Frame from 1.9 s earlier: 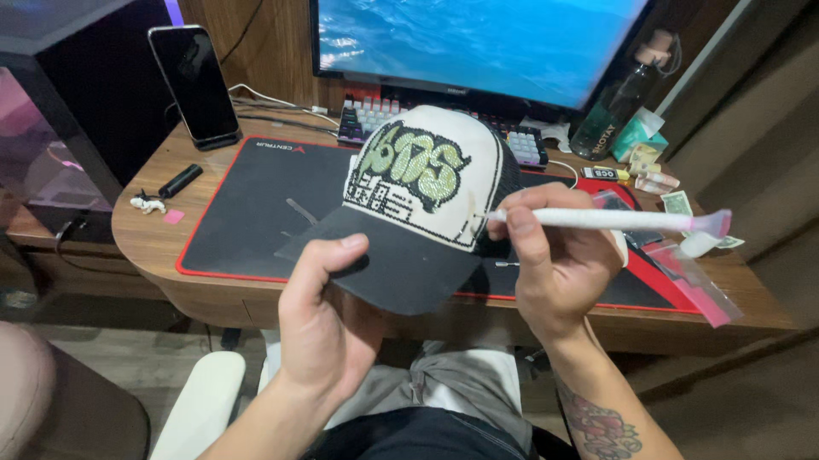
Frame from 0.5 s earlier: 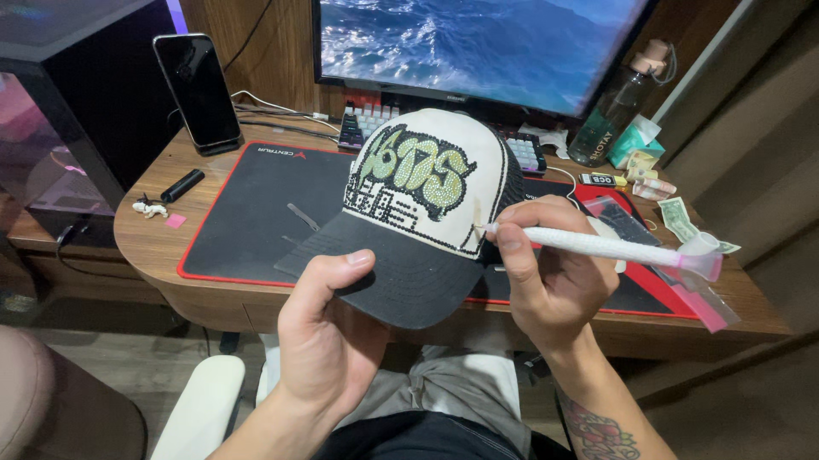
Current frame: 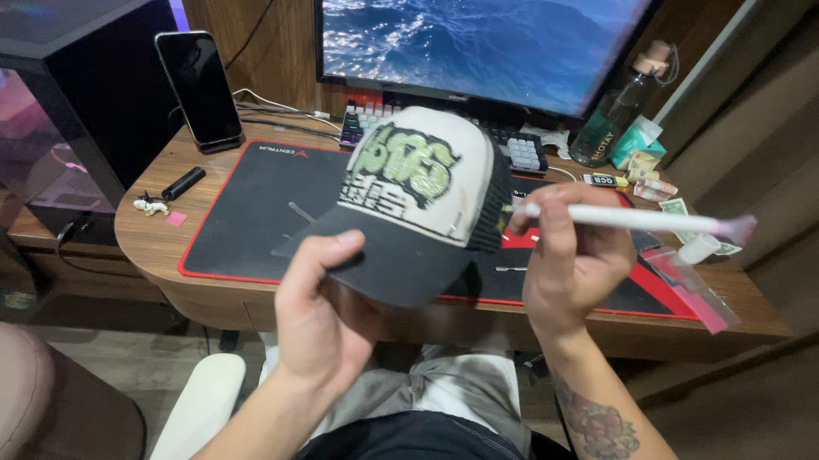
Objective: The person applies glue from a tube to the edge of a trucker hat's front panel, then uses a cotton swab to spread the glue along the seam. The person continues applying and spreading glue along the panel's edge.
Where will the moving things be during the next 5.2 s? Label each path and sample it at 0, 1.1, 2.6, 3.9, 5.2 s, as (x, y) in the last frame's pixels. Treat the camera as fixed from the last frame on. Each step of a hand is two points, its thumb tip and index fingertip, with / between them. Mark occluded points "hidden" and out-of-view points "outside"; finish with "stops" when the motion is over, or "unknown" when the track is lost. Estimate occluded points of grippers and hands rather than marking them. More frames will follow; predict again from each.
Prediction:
black and white trucker hat with green rhinestone lettering: (407, 202) (325, 154) (424, 219) stops
white applicator pen with pink end: (627, 218) (456, 171) (615, 226) (629, 236) (627, 231)
left hand: (348, 238)/(369, 220) (260, 194)/(275, 164) (373, 264)/(400, 259) (375, 269)/(394, 251) (374, 265)/(395, 261)
right hand: (553, 200)/(550, 207) (426, 182)/(428, 185) (526, 215)/(529, 221) (535, 216)/(534, 226) (536, 212)/(536, 223)

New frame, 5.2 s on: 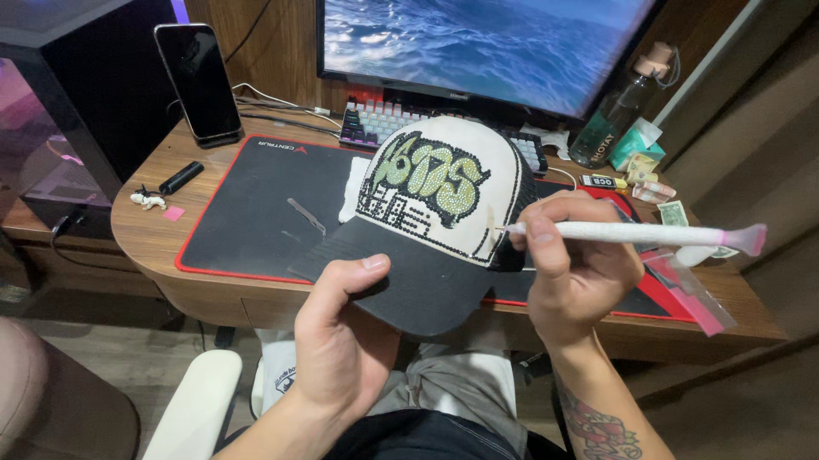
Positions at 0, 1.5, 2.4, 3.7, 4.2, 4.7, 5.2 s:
black and white trucker hat with green rhinestone lettering: (427, 220) (341, 162) (403, 204) (407, 207) (406, 207) (404, 203) (383, 180)
white applicator pen with pink end: (630, 234) (458, 170) (582, 211) (588, 226) (586, 225) (605, 222) (546, 172)
left hand: (374, 264)/(396, 261) (284, 199)/(296, 168) (354, 240)/(373, 240) (354, 250)/(375, 241) (356, 251)/(375, 250) (348, 236)/(368, 233) (313, 219)/(322, 197)
right hand: (539, 213)/(538, 225) (435, 182)/(431, 186) (504, 201)/(501, 204) (505, 205)/(499, 221) (501, 205)/(499, 214) (522, 197)/(523, 202) (512, 162)/(510, 162)

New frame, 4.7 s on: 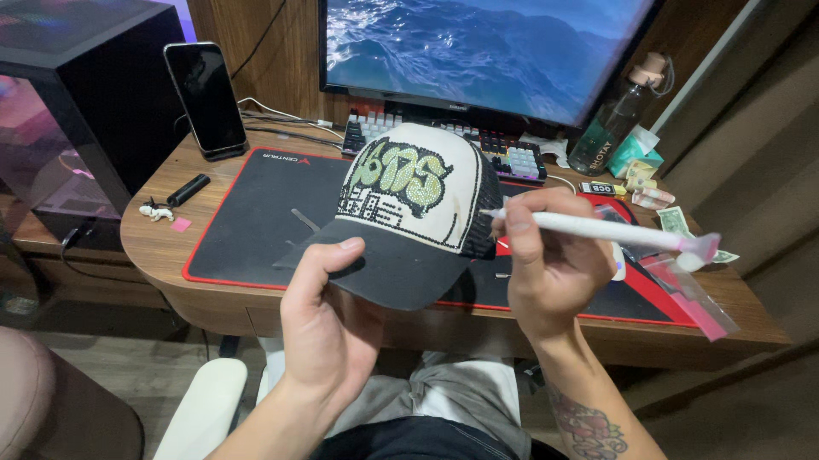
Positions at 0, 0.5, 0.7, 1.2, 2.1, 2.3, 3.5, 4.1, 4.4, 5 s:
black and white trucker hat with green rhinestone lettering: (404, 212) (384, 190) (355, 176) (348, 174) (349, 176) (350, 177) (413, 222) stops
white applicator pen with pink end: (599, 229) (544, 181) (476, 183) (459, 180) (457, 178) (463, 178) (593, 218) (597, 228) stops
left hand: (350, 245)/(370, 242) (316, 229)/(325, 208) (282, 226)/(303, 194) (271, 218)/(293, 192) (272, 219)/(297, 194) (274, 220)/(300, 199) (372, 267)/(391, 256) (375, 274)/(391, 249) stops
right hand: (518, 205)/(519, 210) (511, 171)/(509, 171) (446, 190)/(442, 195) (430, 197)/(432, 198) (427, 198)/(432, 206) (432, 195)/(431, 196) (513, 208)/(516, 213) (515, 214)/(514, 221) stops

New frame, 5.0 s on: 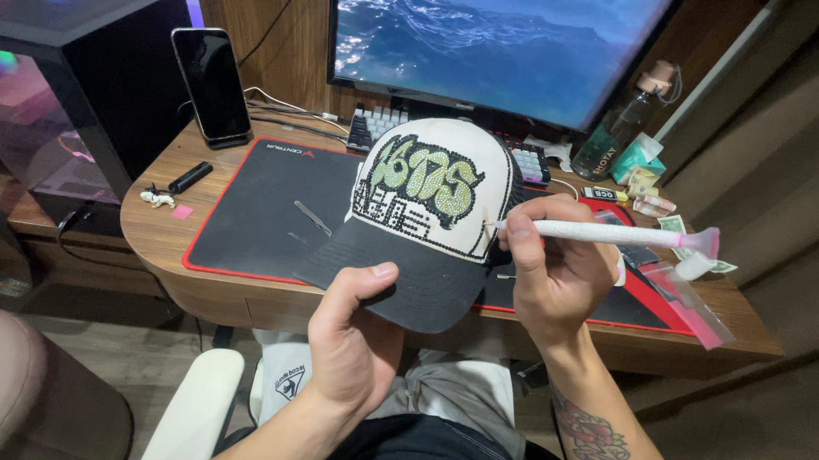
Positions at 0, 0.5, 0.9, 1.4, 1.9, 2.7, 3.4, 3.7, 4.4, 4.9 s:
black and white trucker hat with green rhinestone lettering: (420, 221) (420, 220) (424, 214) (372, 177) (359, 168) (345, 160) (346, 166) (391, 194) (421, 217) (420, 217)
white applicator pen with pink end: (604, 234) (602, 232) (622, 223) (553, 181) (503, 172) (456, 178) (505, 173) (620, 179) (591, 224) (588, 222)
left hand: (382, 272)/(395, 242) (381, 270)/(393, 239) (370, 258)/(384, 254) (315, 219)/(336, 189) (302, 215)/(318, 184) (291, 207)/(307, 173) (305, 208)/(320, 179) (351, 240)/(360, 222) (383, 270)/(397, 258) (383, 270)/(394, 254)
right hand: (521, 215)/(519, 225) (521, 215)/(518, 222) (540, 206)/(539, 214) (537, 166)/(525, 174) (468, 169)/(467, 175) (426, 187)/(431, 191) (474, 171)/(469, 175) (568, 166)/(557, 174) (516, 206)/(516, 212) (513, 206)/(511, 211)

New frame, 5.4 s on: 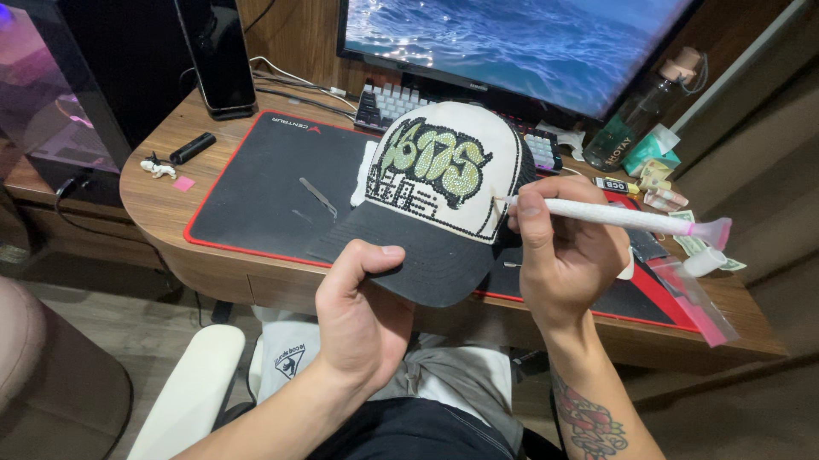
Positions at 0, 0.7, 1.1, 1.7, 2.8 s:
black and white trucker hat with green rhinestone lettering: (433, 201) (430, 201) (430, 194) (374, 154) (349, 134)
white applicator pen with pink end: (612, 215) (608, 216) (660, 202) (529, 174) (472, 164)
left hand: (391, 254)/(399, 243) (389, 256)/(394, 255) (383, 246)/(392, 239) (328, 204)/(340, 183) (301, 188)/(313, 161)
right hand: (533, 194)/(529, 201) (529, 194)/(526, 201) (594, 181)/(588, 189) (493, 167)/(491, 171) (440, 171)/(442, 177)

